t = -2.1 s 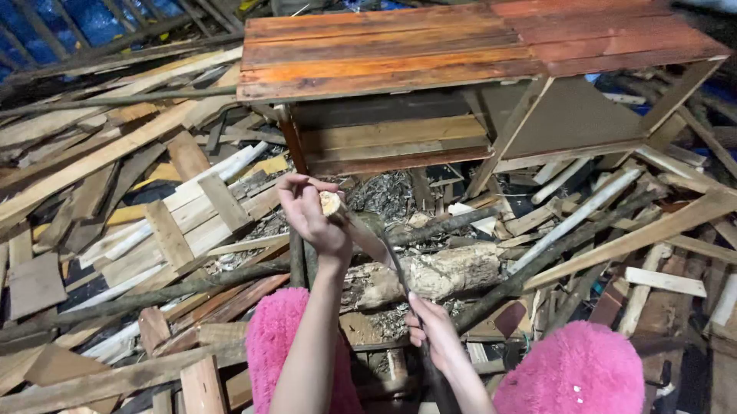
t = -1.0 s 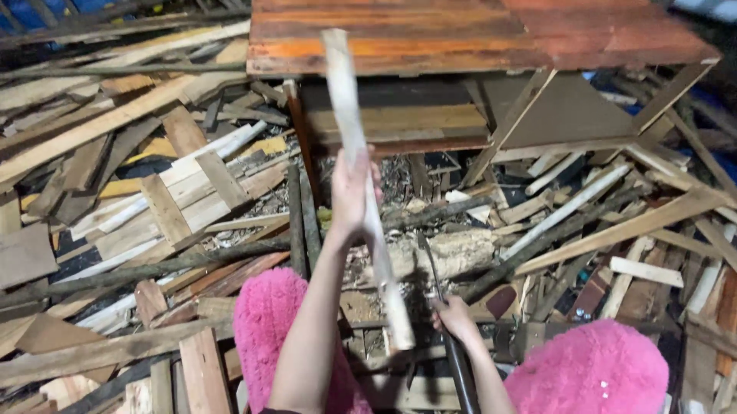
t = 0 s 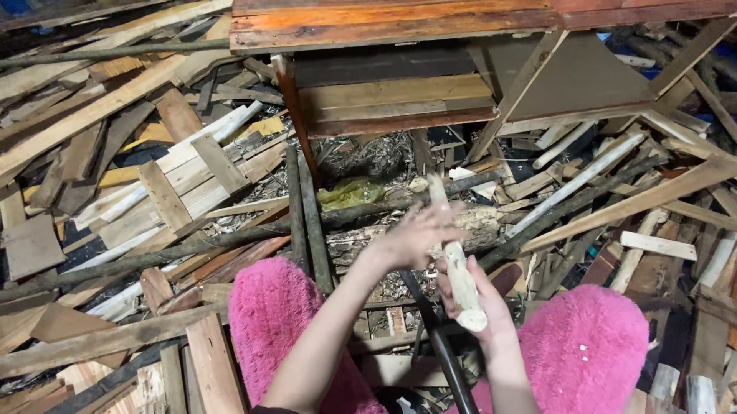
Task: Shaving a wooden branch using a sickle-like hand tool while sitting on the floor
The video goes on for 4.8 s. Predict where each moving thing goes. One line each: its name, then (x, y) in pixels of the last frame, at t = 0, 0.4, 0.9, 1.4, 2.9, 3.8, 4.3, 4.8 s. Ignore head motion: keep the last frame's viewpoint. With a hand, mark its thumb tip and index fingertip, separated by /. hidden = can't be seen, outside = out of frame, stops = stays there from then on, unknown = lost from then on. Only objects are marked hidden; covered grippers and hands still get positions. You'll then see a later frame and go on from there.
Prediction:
pale peeled wooden branch: (453, 253) (418, 183) (352, 165) (374, 177) (342, 178) (332, 170) (330, 166) (318, 180)
dark long-handled sickle: (428, 319) (428, 319) (430, 296) (416, 281) (410, 298) (405, 271) (410, 270) (408, 278)
left hand: (410, 247)/(470, 232) (430, 195)/(429, 188) (367, 157)/(359, 150) (397, 161)/(377, 155) (349, 152)/(356, 172) (340, 148)/(352, 159) (336, 145)/(349, 161) (321, 159)/(320, 153)
right hand: (472, 260)/(441, 265) (438, 264)/(429, 275) (419, 284)/(419, 292) (410, 265)/(401, 269) (402, 285)/(401, 287) (396, 274)/(397, 269) (401, 272)/(405, 259) (400, 278)/(398, 283)

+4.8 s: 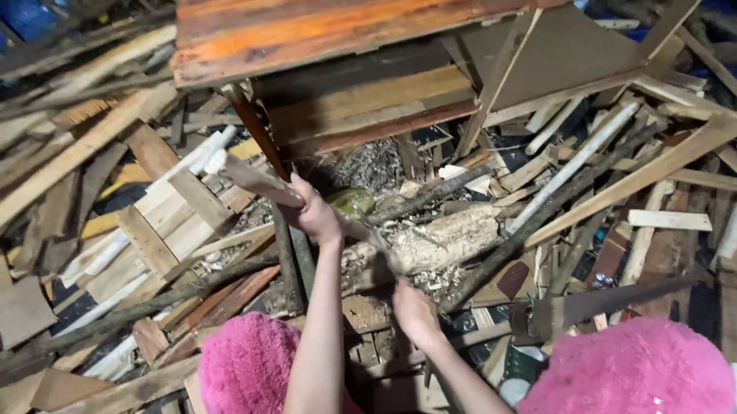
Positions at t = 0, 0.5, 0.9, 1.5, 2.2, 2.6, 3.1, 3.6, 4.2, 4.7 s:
pale peeled wooden branch: (302, 205) (295, 206) (288, 208) (306, 204) (291, 204) stops
left hand: (301, 183)/(301, 175) (286, 183)/(303, 190) (282, 183)/(297, 193) (304, 184)/(310, 182) (290, 180)/(286, 186) (290, 188)/(287, 195) (279, 187)/(299, 204) (297, 187)/(284, 194) (293, 187)/(284, 194) (288, 185)/(300, 203)
right hand: (404, 295)/(402, 299) (405, 296)/(406, 292) (394, 295)/(397, 295) (406, 303)/(406, 297) (392, 288)/(391, 285) (395, 291)/(394, 291) (393, 287)/(391, 317) (397, 300)/(399, 291) (400, 298)/(401, 306) (391, 288)/(392, 287)

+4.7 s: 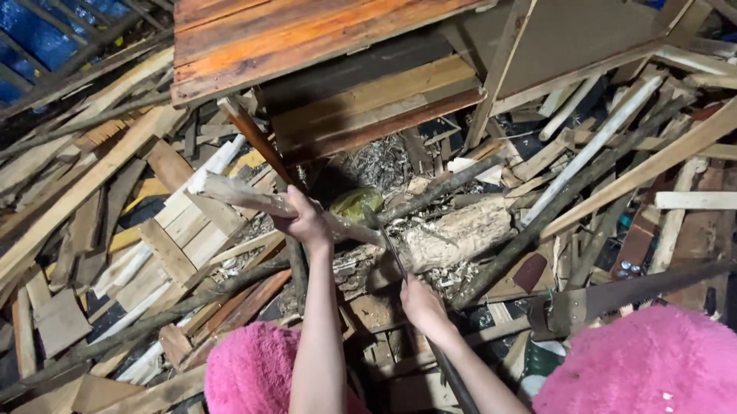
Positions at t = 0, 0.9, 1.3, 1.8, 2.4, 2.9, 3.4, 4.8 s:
pale peeled wooden branch: (293, 212) (312, 203) (318, 204) (325, 210) (321, 201) (324, 203) (343, 200) (347, 195)
dark long-handled sickle: (415, 293) (426, 299) (430, 302) (431, 305) (430, 301) (434, 302) (431, 298) (435, 304)
left hand: (292, 190)/(305, 206) (325, 182)/(321, 200) (333, 182)/(333, 201) (334, 189)/(341, 204) (326, 184)/(336, 202) (323, 186)/(338, 202) (358, 181)/(363, 197) (374, 192)/(372, 205)
right hand: (403, 286)/(406, 285) (416, 294)/(418, 296) (422, 290)/(420, 298) (426, 301)/(427, 298) (422, 294)/(422, 296) (427, 292)/(429, 292) (419, 292)/(419, 296) (429, 294)/(431, 294)

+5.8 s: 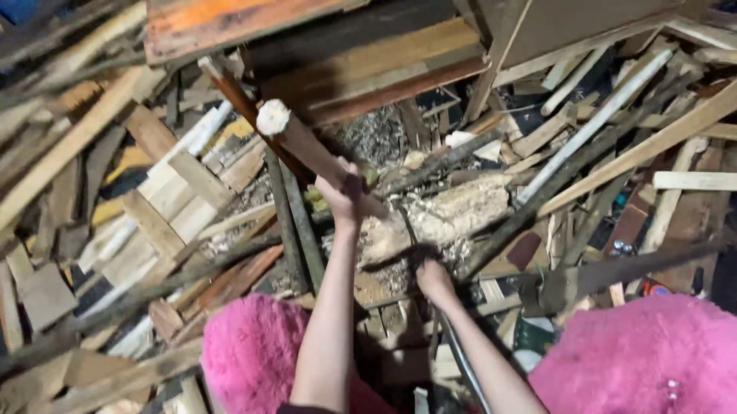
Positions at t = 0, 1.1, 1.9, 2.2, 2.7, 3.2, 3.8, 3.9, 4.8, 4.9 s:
pale peeled wooden branch: (333, 173) (369, 169) (351, 166) (341, 189) (313, 189) (313, 189) (311, 183) (302, 182) (327, 182) (332, 183)
dark long-handled sickle: (428, 277) (423, 277) (425, 279) (418, 282) (414, 277) (411, 277) (411, 278) (406, 275) (421, 290) (421, 287)
left hand: (349, 167)/(350, 175) (396, 186)/(388, 183) (372, 157)/(367, 165) (359, 160)/(353, 171) (321, 162)/(320, 172) (319, 161)/(325, 176) (311, 157)/(329, 178) (304, 153)/(323, 174) (344, 161)/(345, 172) (344, 163)/(350, 180)
right hand: (423, 266)/(424, 271) (414, 264)/(411, 270) (417, 279)/(416, 287) (414, 287)/(420, 293) (403, 272)/(408, 266) (398, 273)/(402, 266) (393, 269)/(399, 271) (393, 267)/(398, 261) (413, 283)/(414, 289) (411, 283)/(412, 287)

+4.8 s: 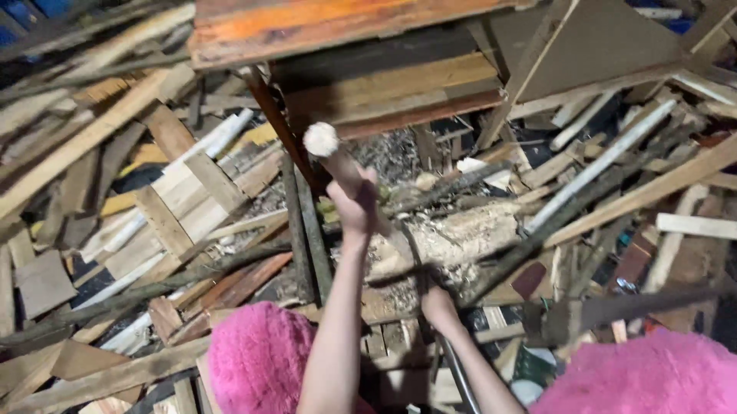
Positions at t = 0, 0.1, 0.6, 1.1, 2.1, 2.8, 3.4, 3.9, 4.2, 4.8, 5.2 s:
pale peeled wooden branch: (358, 192) (363, 193) (365, 193) (345, 201) (370, 190) (360, 196) (358, 186) (364, 187) (368, 184) (366, 183) (345, 187)
dark long-handled sickle: (433, 306) (432, 303) (434, 295) (438, 289) (440, 291) (435, 297) (428, 293) (428, 292) (426, 283) (430, 291) (422, 291)
left hand: (377, 173)/(376, 184) (377, 175)/(382, 192) (374, 170)/(371, 185) (344, 173)/(355, 205) (384, 168)/(382, 182) (379, 176)/(375, 180) (374, 167)/(375, 190) (380, 168)/(382, 191) (387, 169)/(386, 191) (383, 166)/(385, 189) (358, 161)/(363, 179)
right hand: (425, 299)/(425, 305) (423, 298)/(423, 303) (429, 283)/(429, 283) (427, 272)/(423, 280) (433, 289)/(436, 303) (425, 281)/(426, 294) (416, 284)/(420, 294) (420, 279)/(420, 288) (417, 274)/(416, 284) (422, 282)/(422, 286) (417, 287)/(416, 296)

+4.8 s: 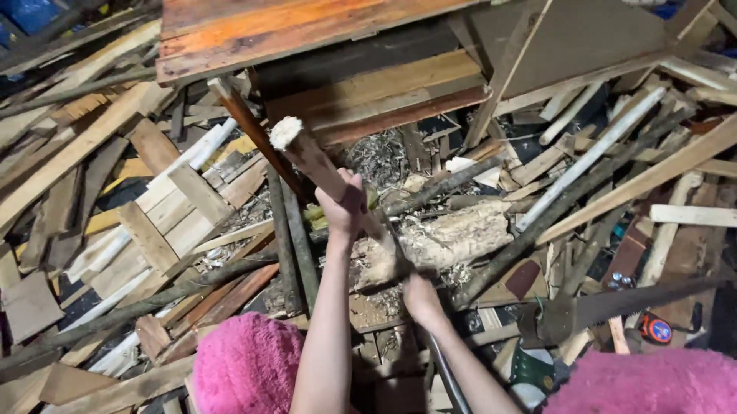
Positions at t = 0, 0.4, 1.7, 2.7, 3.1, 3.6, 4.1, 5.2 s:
pale peeled wooden branch: (340, 192) (319, 197) (314, 202) (334, 205) (324, 201) (316, 199) (307, 191) (317, 194)
left hand: (356, 174)/(360, 197) (331, 171)/(337, 189) (331, 183)/(327, 179) (345, 183)/(350, 201) (333, 181)/(342, 205) (325, 179)/(339, 205) (336, 184)/(330, 199) (344, 186)/(342, 204)
right hand: (408, 287)/(409, 290) (405, 292)/(406, 301) (405, 287)/(405, 288) (410, 288)/(413, 289) (405, 290)/(403, 286) (411, 291)/(410, 288) (401, 275)/(400, 277) (399, 283)/(400, 272)

